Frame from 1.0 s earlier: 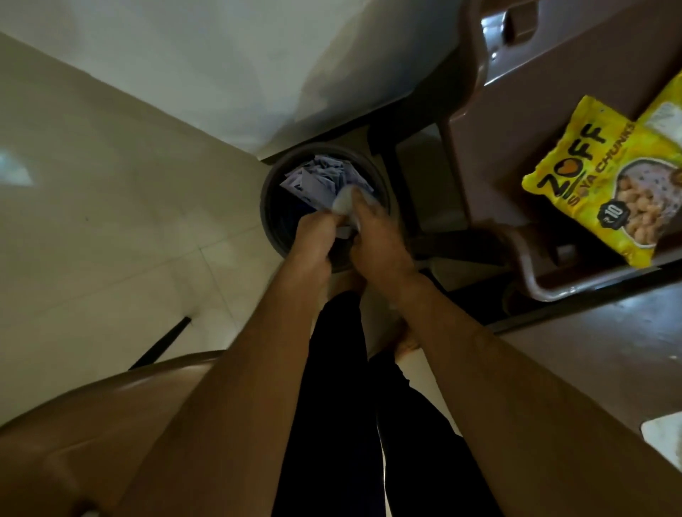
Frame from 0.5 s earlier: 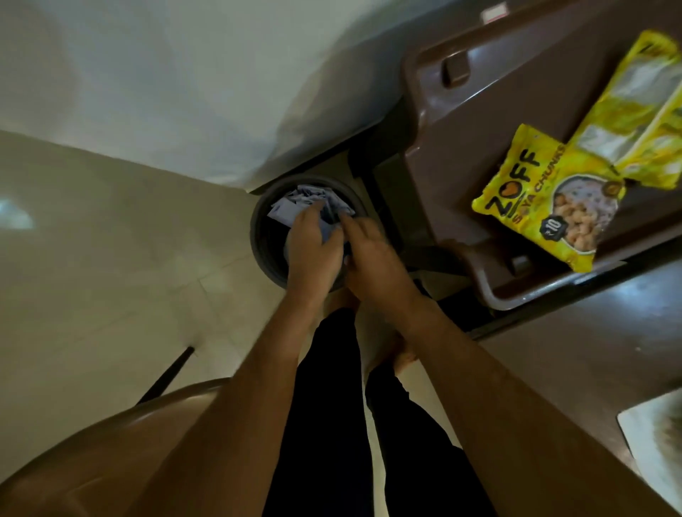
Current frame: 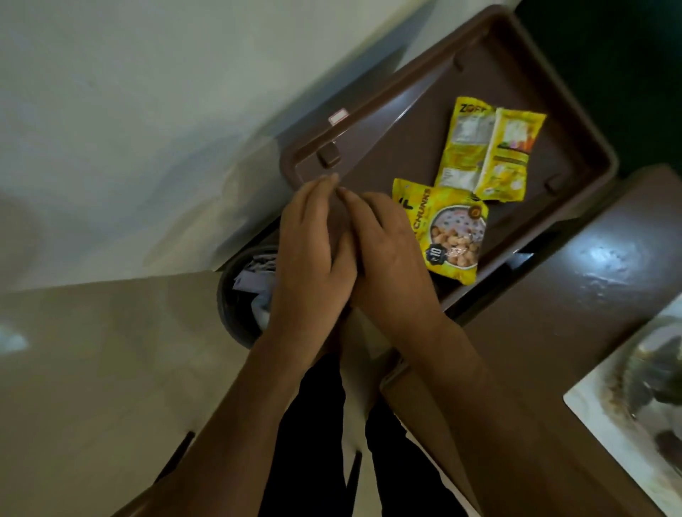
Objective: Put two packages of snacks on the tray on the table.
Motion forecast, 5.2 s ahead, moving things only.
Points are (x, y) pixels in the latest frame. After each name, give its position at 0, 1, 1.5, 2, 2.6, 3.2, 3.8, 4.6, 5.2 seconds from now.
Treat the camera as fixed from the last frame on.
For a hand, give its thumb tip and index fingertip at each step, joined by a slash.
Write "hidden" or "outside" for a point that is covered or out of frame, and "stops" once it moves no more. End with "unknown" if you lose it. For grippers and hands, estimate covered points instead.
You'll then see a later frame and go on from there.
yellow Zoff soya chunks packet: (441, 229) (408, 195) (429, 184) (396, 164) (391, 168) (383, 171) (382, 163) (603, 291) outside
yellow Zoff soya chunks packet: (491, 150) (491, 150) (491, 150) (478, 156) (478, 170) (465, 183) (487, 185) (674, 347) outside
left hand: (341, 221)/(330, 176) (411, 178)/(390, 166) (433, 158)/(423, 148) (404, 152)/(399, 134) (402, 155)/(394, 139) (394, 156)/(385, 137) (402, 165)/(391, 136) (663, 324)/(643, 280) outside
right hand: (340, 241)/(348, 193) (436, 227)/(440, 214) (456, 169)/(457, 165) (476, 159)/(529, 153) (446, 191)/(470, 173) (468, 168)/(500, 161) (492, 184)/(510, 169) outside outside

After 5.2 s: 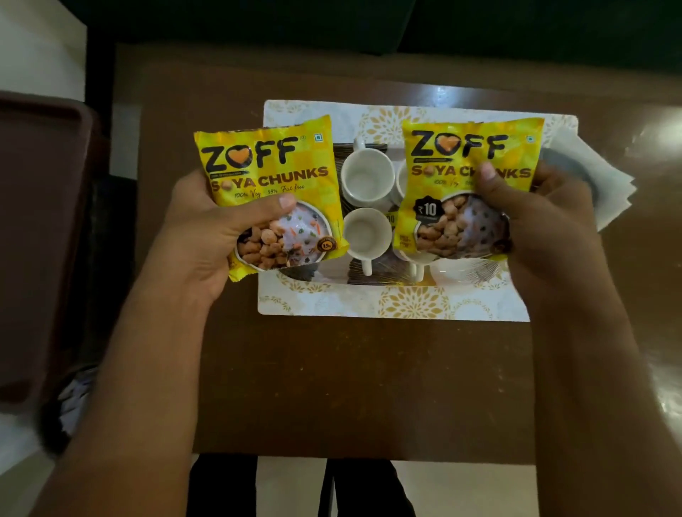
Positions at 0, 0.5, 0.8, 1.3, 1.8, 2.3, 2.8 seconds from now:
yellow Zoff soya chunks packet: (273, 196) (265, 191) (283, 200) (302, 190) (300, 196) stops
yellow Zoff soya chunks packet: (469, 189) (528, 182) (485, 206) stops
left hand: (289, 203)/(264, 170) (278, 181)/(261, 161) (291, 192)/(271, 176) (316, 205)/(281, 147) (322, 217)/(294, 162) (324, 218)/(314, 168) (325, 217)/(314, 165)
right hand: (480, 170)/(474, 161) (530, 164)/(535, 160) (494, 186)/(526, 172) (460, 209)/(482, 170) (456, 208)/(478, 164) (446, 233)/(463, 180) (469, 220)/(468, 199)

